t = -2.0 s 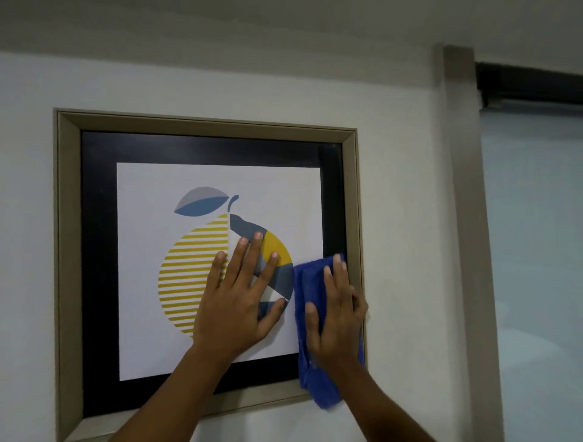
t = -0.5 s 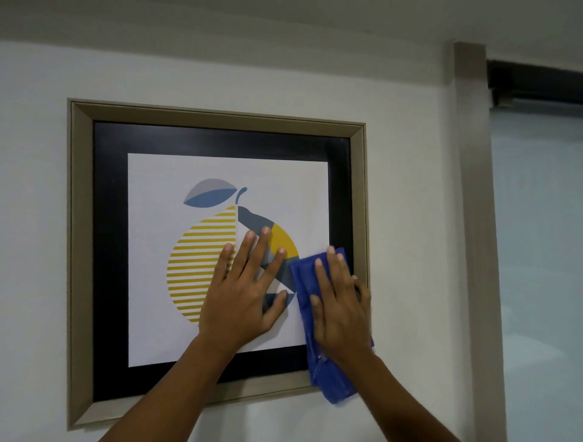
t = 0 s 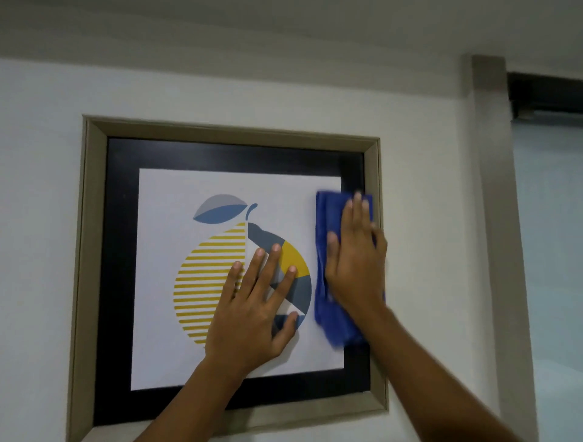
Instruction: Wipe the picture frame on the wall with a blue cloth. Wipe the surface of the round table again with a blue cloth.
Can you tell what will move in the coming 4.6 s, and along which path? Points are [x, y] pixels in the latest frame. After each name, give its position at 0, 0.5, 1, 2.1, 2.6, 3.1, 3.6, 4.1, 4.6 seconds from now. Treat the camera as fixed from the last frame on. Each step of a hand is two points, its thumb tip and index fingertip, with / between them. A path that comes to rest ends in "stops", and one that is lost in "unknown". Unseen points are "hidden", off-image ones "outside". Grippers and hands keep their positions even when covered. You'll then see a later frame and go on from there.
blue cloth: [346, 266] [346, 264] [347, 381] [324, 381] [351, 301] [353, 335] outside hidden hidden
left hand: [293, 310]/[287, 263] [294, 318]/[287, 269] [292, 312]/[287, 263] [294, 308]/[289, 263] [296, 311]/[291, 266] [300, 322]/[299, 275] outside outside unknown
right hand: [336, 235]/[355, 206] [332, 216]/[351, 186] [332, 351]/[351, 318] [324, 340]/[336, 307] [348, 264]/[352, 228] [354, 319]/[351, 283] outside unknown

